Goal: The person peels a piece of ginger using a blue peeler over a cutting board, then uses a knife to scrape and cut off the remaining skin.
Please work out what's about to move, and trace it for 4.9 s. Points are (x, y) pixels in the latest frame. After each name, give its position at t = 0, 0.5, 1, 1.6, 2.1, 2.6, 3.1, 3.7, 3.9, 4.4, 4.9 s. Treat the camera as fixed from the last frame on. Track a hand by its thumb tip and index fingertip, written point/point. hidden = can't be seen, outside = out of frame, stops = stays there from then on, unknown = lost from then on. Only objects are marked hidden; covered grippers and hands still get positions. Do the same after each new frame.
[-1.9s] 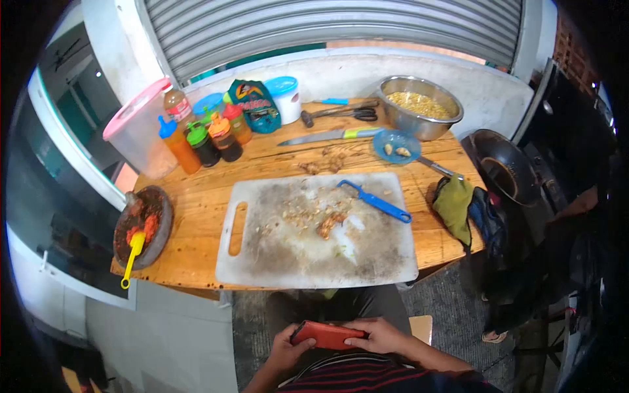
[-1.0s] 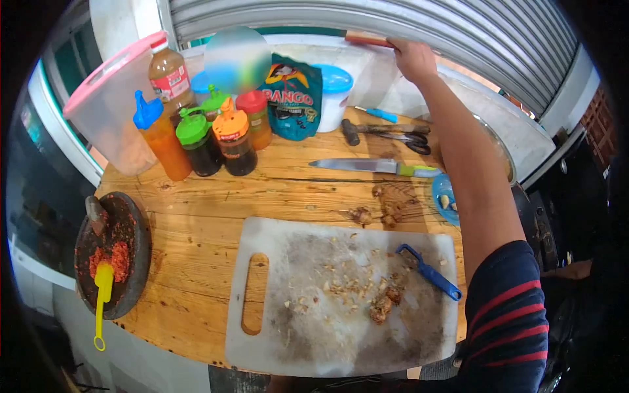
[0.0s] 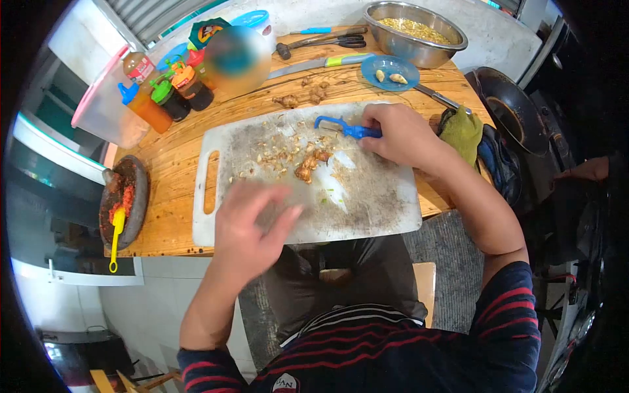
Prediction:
blue peeler: (352, 129) (324, 88) (337, 84) (315, 101) (328, 107) (329, 115) (332, 113) (331, 115) (332, 115) (322, 118) (321, 119)
small ginger piece: (318, 156) (292, 161) (301, 118) (295, 104) (306, 111) (306, 117) (307, 117) (308, 120) (309, 122) (307, 124) (309, 128)
knobby ginger chunk: (306, 170) (277, 159) (289, 166) stops
left hand: (295, 208)/(288, 195) (295, 164)/(294, 142) (299, 121)/(303, 112) (279, 103)/(291, 96) (298, 113)/(305, 104) (306, 120)/(305, 105) (301, 113)/(303, 101) (302, 112)/(307, 105) (302, 118)/(308, 110) (305, 122)/(312, 110) (305, 124)/(313, 116)
right hand: (367, 137)/(373, 128) (337, 99)/(340, 96) (343, 94)/(337, 86) (312, 108)/(310, 94) (319, 119)/(316, 99) (323, 121)/(319, 104) (324, 117)/(317, 96) (323, 119)/(313, 100) (322, 119)/(312, 99) (322, 125)/(314, 99) (324, 126)/(317, 103)

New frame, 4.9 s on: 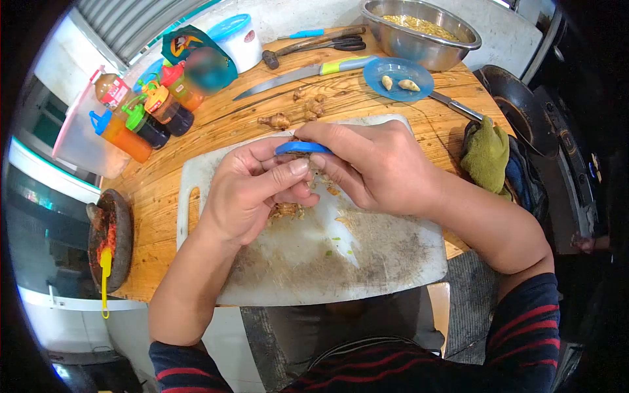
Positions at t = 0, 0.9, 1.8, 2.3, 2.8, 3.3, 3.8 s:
blue peeler: (318, 148) (320, 150) (337, 138) (339, 134) (337, 140) (338, 139) (339, 130)
small ginger piece: (304, 161) (305, 163) (303, 153) (306, 156) (306, 159) (310, 165) (294, 144)
left hand: (297, 160)/(308, 146) (293, 161)/(306, 146) (300, 166)/(312, 155) (304, 171)/(314, 160) (301, 172)/(312, 159) (307, 176)/(320, 161) (281, 149)/(300, 140)
right hand: (324, 161)/(313, 129) (323, 160)/(309, 130) (328, 150)/(308, 119) (328, 149)/(308, 121) (332, 157)/(311, 128) (334, 152)/(319, 131) (328, 141)/(312, 109)

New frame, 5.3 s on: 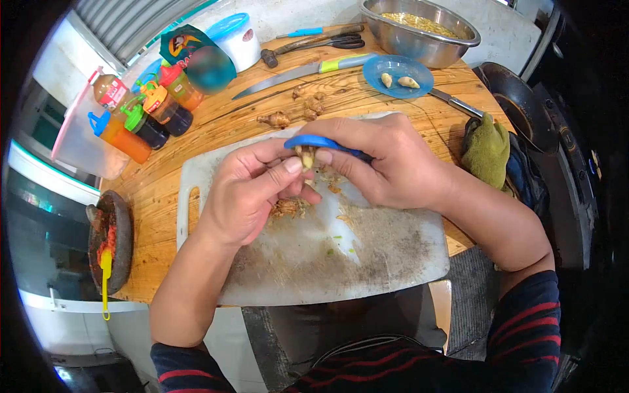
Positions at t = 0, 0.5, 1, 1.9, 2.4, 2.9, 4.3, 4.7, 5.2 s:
blue peeler: (333, 145) (333, 145) (333, 146) (340, 140) (336, 155) (340, 140) (341, 134) stops
left hand: (294, 160)/(310, 146) (291, 156)/(309, 146) (291, 157)/(308, 146) (305, 170)/(320, 164) (300, 166)/(314, 160) (296, 157)/(305, 145) (300, 163)/(310, 155) (305, 172)/(314, 161) (303, 165)/(299, 141)
right hand: (325, 155)/(306, 126) (326, 155)/(303, 126) (325, 155)/(306, 132) (330, 156)/(311, 134) (328, 169)/(309, 150) (327, 153)/(309, 124) (329, 148)/(310, 125) (330, 147)/(317, 130) (332, 143)/(317, 116)

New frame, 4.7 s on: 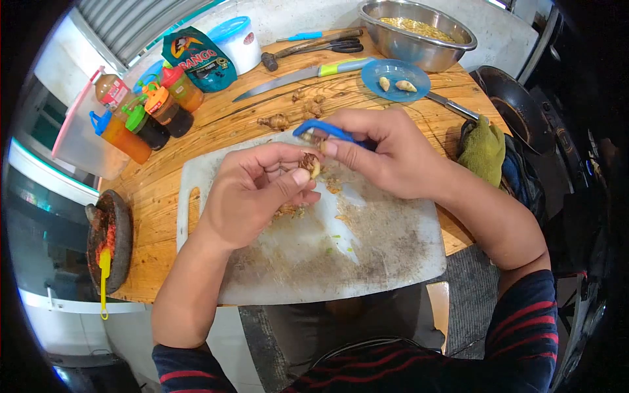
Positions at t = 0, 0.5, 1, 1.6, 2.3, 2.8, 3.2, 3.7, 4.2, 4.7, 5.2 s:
blue peeler: (342, 134) (341, 132) (336, 141) (335, 146) (335, 145) (349, 113) (334, 130) (334, 128) (331, 139) (334, 138) (331, 147)
small ginger piece: (310, 165) (302, 153) (306, 157) (308, 158) (308, 158) (294, 138) (295, 141) (296, 142) (299, 150) (301, 152) (302, 157)
left hand: (305, 172)/(313, 161) (303, 165)/(299, 142) (308, 172)/(305, 149) (303, 162)/(307, 148) (293, 155)/(305, 144) (279, 139)/(294, 118) (290, 151)/(293, 121) (292, 150)/(293, 119) (299, 156)/(300, 121) (298, 161)/(301, 126) (302, 161)/(305, 125)
right hand: (330, 147)/(317, 131) (332, 144)/(317, 118) (325, 152)/(314, 142) (324, 159)/(307, 131) (331, 159)/(308, 129) (343, 135)/(348, 127) (331, 149)/(347, 143) (332, 144)/(344, 147) (329, 155)/(347, 153) (331, 152)/(350, 151) (328, 161)/(346, 163)

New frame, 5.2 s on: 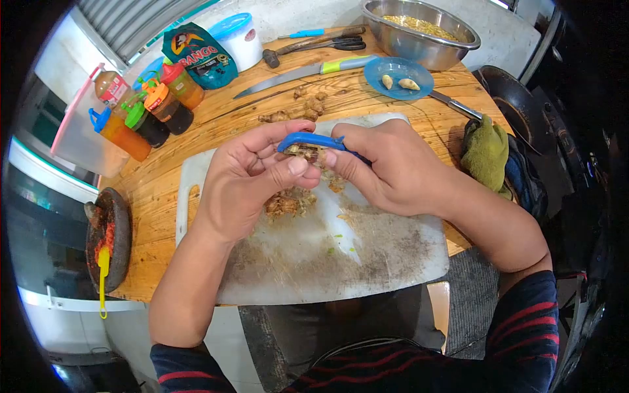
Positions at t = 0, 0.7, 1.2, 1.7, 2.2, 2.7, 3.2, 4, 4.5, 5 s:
blue peeler: (334, 144) (339, 130) (333, 142) (343, 125) (342, 126) (344, 123) (338, 135) (335, 149) (340, 136) (336, 142)
left hand: (305, 159)/(307, 122) (296, 156)/(307, 127) (301, 159)/(308, 129) (304, 166)/(308, 130) (305, 172)/(309, 134) (306, 173)/(311, 135) (306, 171)/(312, 135) (306, 172)/(306, 134) (306, 180)/(306, 150) (307, 175)/(308, 142)
right hand: (331, 159)/(349, 161) (336, 145)/(350, 152) (329, 154)/(350, 161) (336, 140)/(355, 151) (335, 143)/(359, 152) (336, 139)/(356, 153) (333, 150)/(354, 160) (329, 163)/(353, 167) (330, 156)/(355, 162) (329, 157)/(355, 164)

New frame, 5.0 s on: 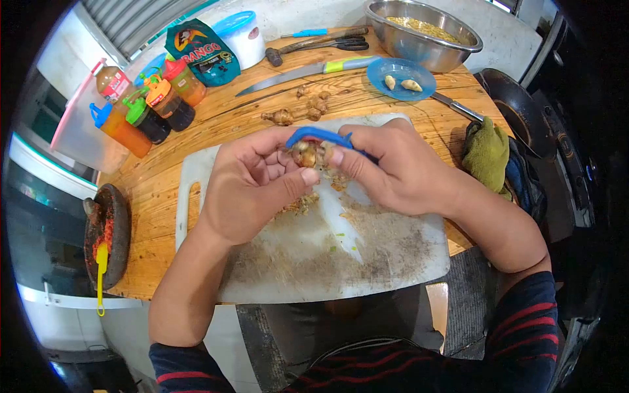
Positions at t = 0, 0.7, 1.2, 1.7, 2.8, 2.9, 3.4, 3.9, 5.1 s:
blue peeler: (341, 140) (344, 132) (341, 140) (340, 141) (342, 137) (355, 115) (351, 123) (347, 128) (347, 128)
small ginger piece: (307, 155) (307, 149) (307, 152) (305, 152) (303, 148) (299, 143) (305, 148) (306, 151) (308, 153)
left hand: (311, 173)/(312, 140) (314, 164)/(309, 129) (313, 160)/(313, 124) (306, 156)/(313, 134) (305, 157)/(311, 127) (297, 156)/(307, 125) (311, 164)/(312, 128) (311, 168)/(312, 135) (310, 171)/(312, 136)
right hand: (334, 155)/(359, 163) (337, 148)/(358, 157) (334, 157)/(357, 162) (335, 153)/(354, 155) (339, 153)/(356, 151) (345, 134)/(363, 139) (342, 141)/(363, 144) stops

